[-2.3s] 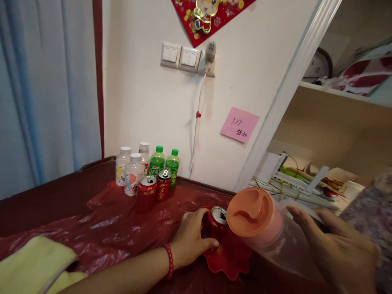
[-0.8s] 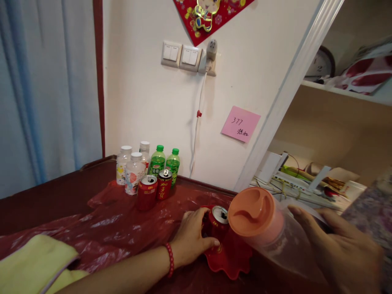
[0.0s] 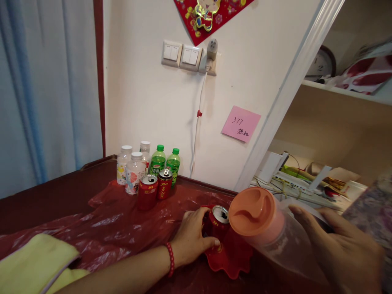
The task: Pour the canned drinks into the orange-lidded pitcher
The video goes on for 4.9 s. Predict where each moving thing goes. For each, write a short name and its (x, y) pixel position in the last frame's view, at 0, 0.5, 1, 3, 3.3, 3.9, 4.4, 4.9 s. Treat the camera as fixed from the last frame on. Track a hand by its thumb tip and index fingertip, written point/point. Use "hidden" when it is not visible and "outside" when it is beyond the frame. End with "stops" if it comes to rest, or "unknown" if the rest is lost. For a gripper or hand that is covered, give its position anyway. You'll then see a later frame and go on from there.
clear pitcher with orange lid: (280, 235) (279, 235) (279, 235) (273, 231) (277, 219) (273, 215) (272, 213) (272, 211)
left hand: (216, 244)/(212, 212) (217, 245)/(212, 213) (217, 244)/(212, 213) (214, 235)/(211, 209) (215, 232)/(210, 207) (215, 229)/(209, 206) (213, 229)/(206, 205) (213, 228)/(204, 203)
right hand: (293, 208)/(305, 225) (291, 206)/(303, 223) (291, 207)/(302, 221) (304, 198)/(304, 221) (326, 201)/(316, 221) (323, 213)/(310, 228) (322, 215)/(307, 231) (319, 214)/(299, 225)

